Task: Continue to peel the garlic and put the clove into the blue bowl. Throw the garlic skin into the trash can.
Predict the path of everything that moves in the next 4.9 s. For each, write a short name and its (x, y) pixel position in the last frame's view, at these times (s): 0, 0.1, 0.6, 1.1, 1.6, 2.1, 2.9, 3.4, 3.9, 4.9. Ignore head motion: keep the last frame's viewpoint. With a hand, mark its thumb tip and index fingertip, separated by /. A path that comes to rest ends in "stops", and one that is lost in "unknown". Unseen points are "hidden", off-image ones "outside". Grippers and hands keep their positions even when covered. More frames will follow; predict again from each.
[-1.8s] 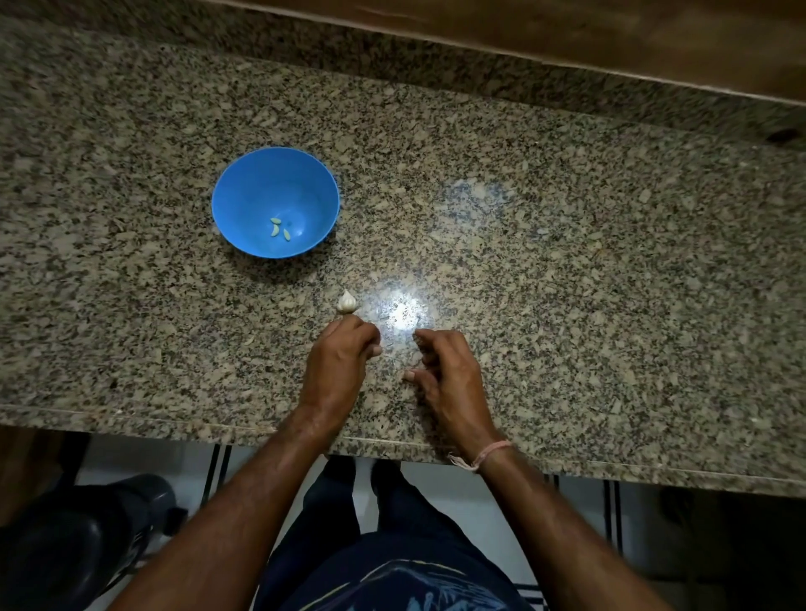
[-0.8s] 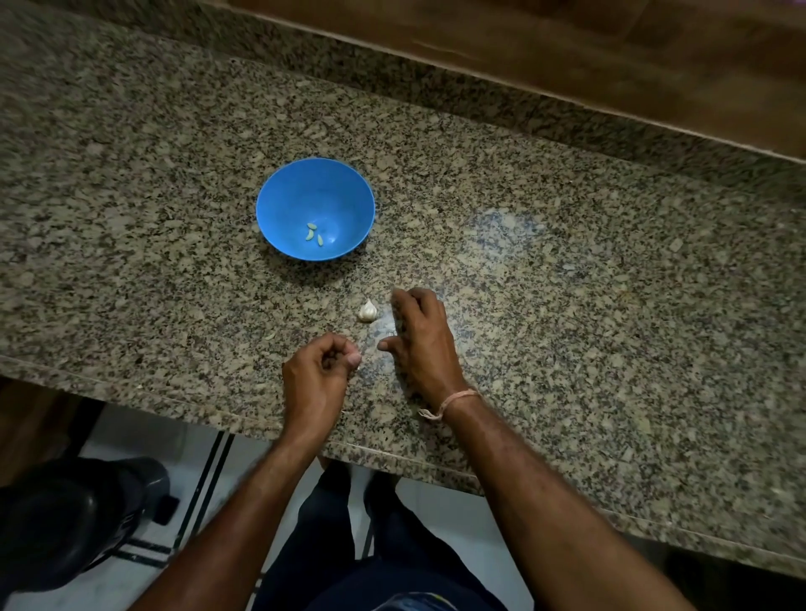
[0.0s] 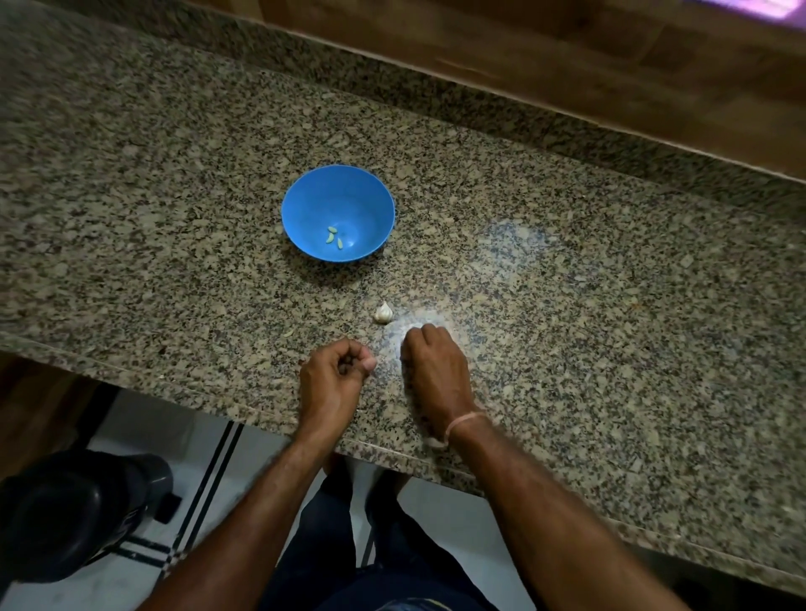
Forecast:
papery garlic skin pieces: (371, 359) (371, 364) (183, 446) outside outside (52, 537) hidden hidden hidden hidden
left hand: (374, 359)/(369, 362) (370, 365)/(368, 368) (179, 450)/(174, 462) outside outside (38, 556)/(49, 550) outside outside (203, 432)/(201, 399) (313, 251)/(310, 248)
right hand: (413, 353)/(406, 352) (408, 366)/(399, 374) (224, 451)/(203, 446) outside outside (52, 522)/(52, 523) outside outside (268, 422)/(271, 401) (371, 334)/(416, 290)

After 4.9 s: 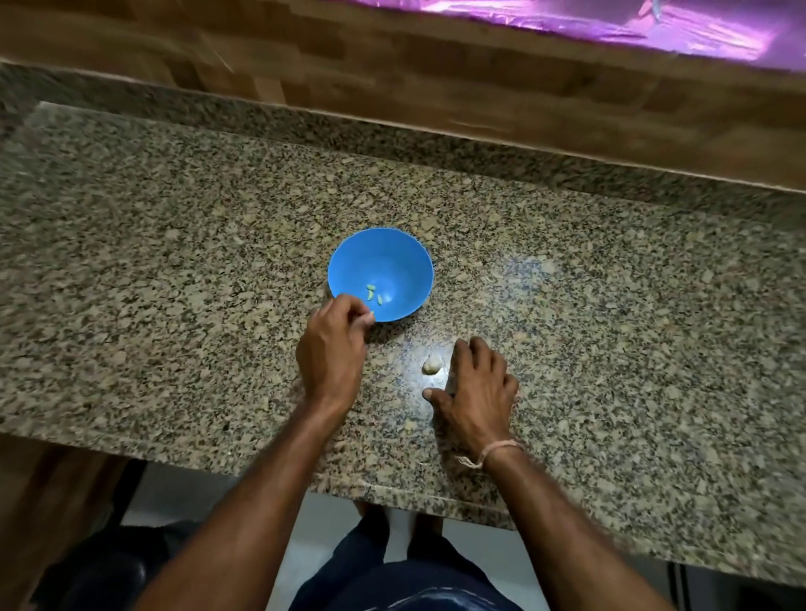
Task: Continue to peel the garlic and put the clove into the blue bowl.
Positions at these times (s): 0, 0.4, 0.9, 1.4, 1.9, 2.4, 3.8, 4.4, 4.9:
white garlic bulb: (431, 365) (432, 366) (441, 369) (473, 373) (473, 377) (472, 387) (416, 364) stops
plump garlic clove: (370, 316) (389, 298) stops
left hand: (367, 316)/(365, 314) (383, 334)/(382, 323) (440, 368)/(440, 362) (476, 381)/(473, 362) (481, 384)/(474, 364) (482, 394)/(474, 373) (432, 411)/(425, 392) (449, 398)/(449, 400) (456, 405)/(455, 408)
right hand: (424, 386)/(460, 338) (436, 376)/(436, 338) (441, 375)/(445, 366) (492, 370)/(473, 370) (489, 387)/(488, 372) (485, 386)/(484, 382) (465, 406)/(462, 408) (457, 405)/(457, 401) (463, 408)/(460, 419)

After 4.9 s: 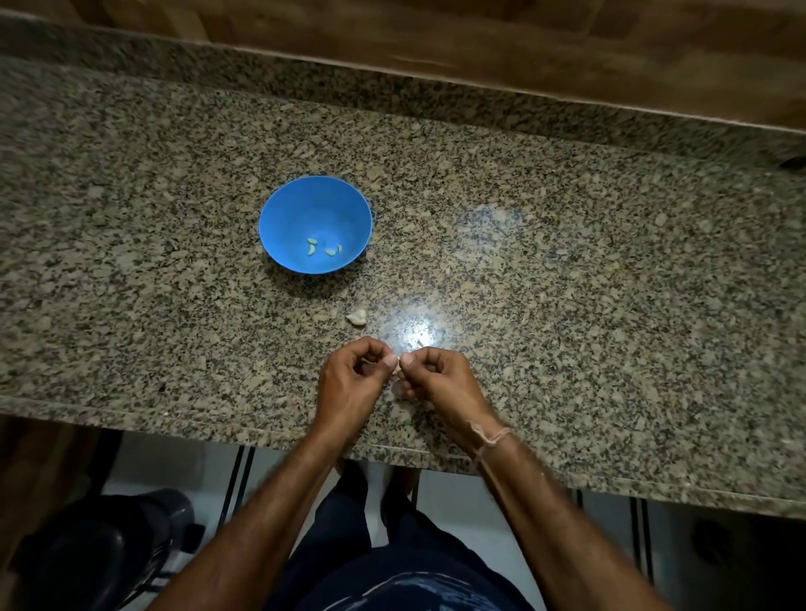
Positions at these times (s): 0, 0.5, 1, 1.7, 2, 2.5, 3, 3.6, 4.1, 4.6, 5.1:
right hand: (401, 358)/(401, 370) (405, 350)/(410, 373) (402, 347)/(406, 367) (403, 349)/(404, 367) (404, 344)/(407, 363) (408, 342)/(408, 361) (408, 344)/(405, 366) (409, 348)/(405, 368) (410, 343)/(411, 364) (409, 341)/(411, 362) (403, 349)/(401, 357)

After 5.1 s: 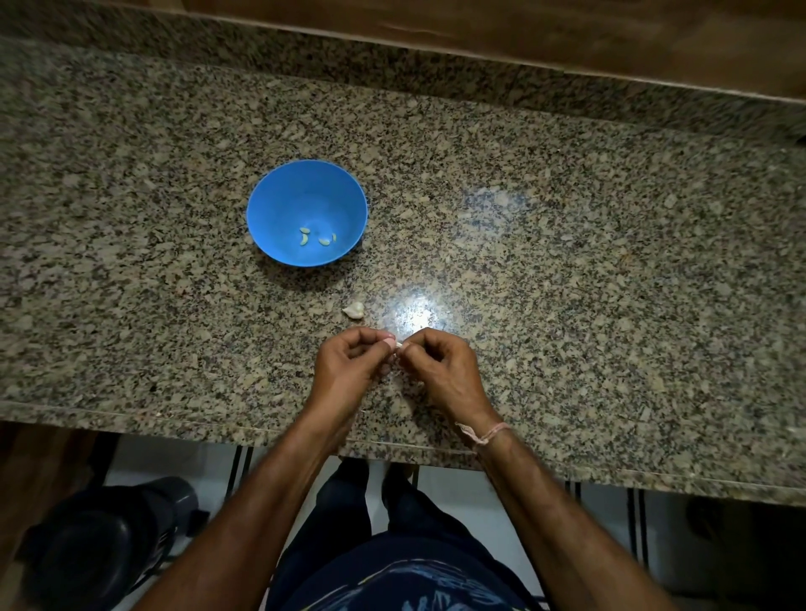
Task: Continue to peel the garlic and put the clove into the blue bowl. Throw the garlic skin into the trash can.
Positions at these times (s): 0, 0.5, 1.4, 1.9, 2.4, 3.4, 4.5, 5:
papery garlic skin pieces: hidden (400, 348) (401, 351) (402, 353) (402, 353) (377, 347) (357, 356) (329, 379)
left hand: (389, 344)/(390, 339) (384, 347)/(387, 337) (386, 343)/(394, 339) (392, 338)/(394, 335) (366, 336)/(367, 332) (371, 346)/(372, 343) (355, 355)/(354, 357) (321, 376)/(323, 375)
right hand: (402, 345)/(400, 353) (406, 347)/(406, 356) (402, 347)/(405, 347) (422, 336)/(418, 348) (413, 341)/(408, 343) (397, 374)/(405, 341) (389, 339)/(389, 343) (363, 374)/(362, 389)

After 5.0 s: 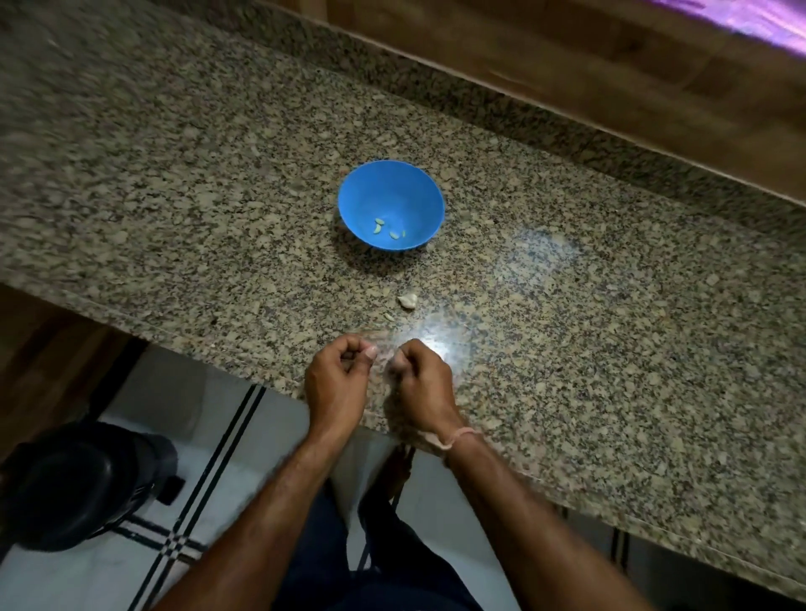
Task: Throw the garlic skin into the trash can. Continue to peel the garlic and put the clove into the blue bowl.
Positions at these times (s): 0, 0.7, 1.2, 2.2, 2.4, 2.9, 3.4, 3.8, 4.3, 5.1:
slender garlic clove: hidden hidden hidden hidden hidden hidden hidden hidden (388, 298) (400, 216)
papery garlic skin pieces: (377, 352) outside outside hidden hidden hidden hidden hidden hidden hidden
left hand: (370, 348)/(371, 347) outside outside outside/(11, 491) outside outside (248, 405)/(244, 373) (375, 335)/(374, 313) (383, 289)/(386, 287) (400, 299)/(409, 290)
right hand: (404, 358)/(401, 371) outside outside (24, 496)/outside outside/(11, 491) outside (299, 404)/(302, 379) (426, 338)/(440, 310) (410, 327)/(445, 290) (409, 305)/(408, 296)

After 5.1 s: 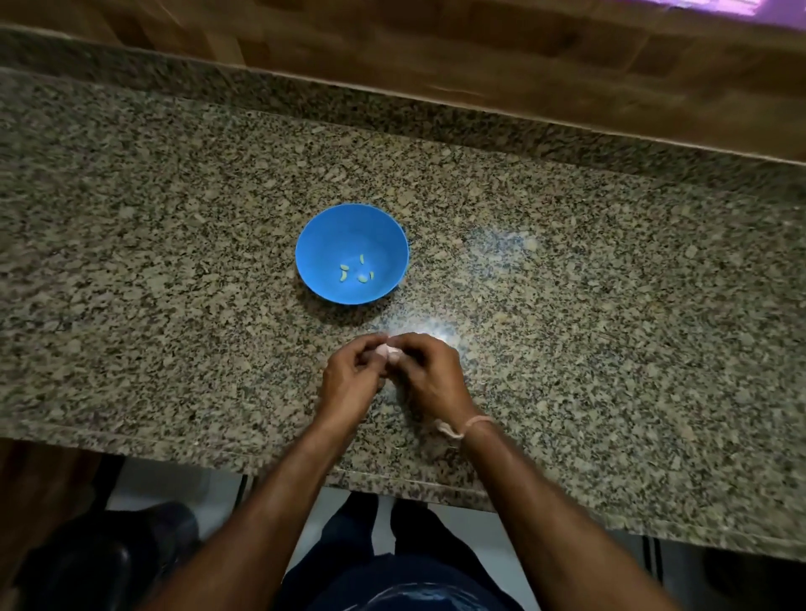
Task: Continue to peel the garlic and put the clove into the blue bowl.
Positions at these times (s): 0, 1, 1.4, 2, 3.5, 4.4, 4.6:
white garlic bulb: (390, 353) (444, 361) (450, 360) (440, 368) (397, 351) (394, 344) (394, 344)
left hand: (381, 351)/(388, 338) (439, 359)/(444, 346) (449, 358)/(451, 347) (445, 369)/(441, 356) (404, 362)/(404, 334) (434, 375)/(432, 377) (433, 374)/(431, 374)
right hand: (391, 355)/(389, 345) (461, 364)/(456, 348) (462, 364)/(464, 352) (447, 361)/(450, 361) (446, 386)/(445, 385) (439, 379)/(437, 376) (439, 381)/(441, 376)

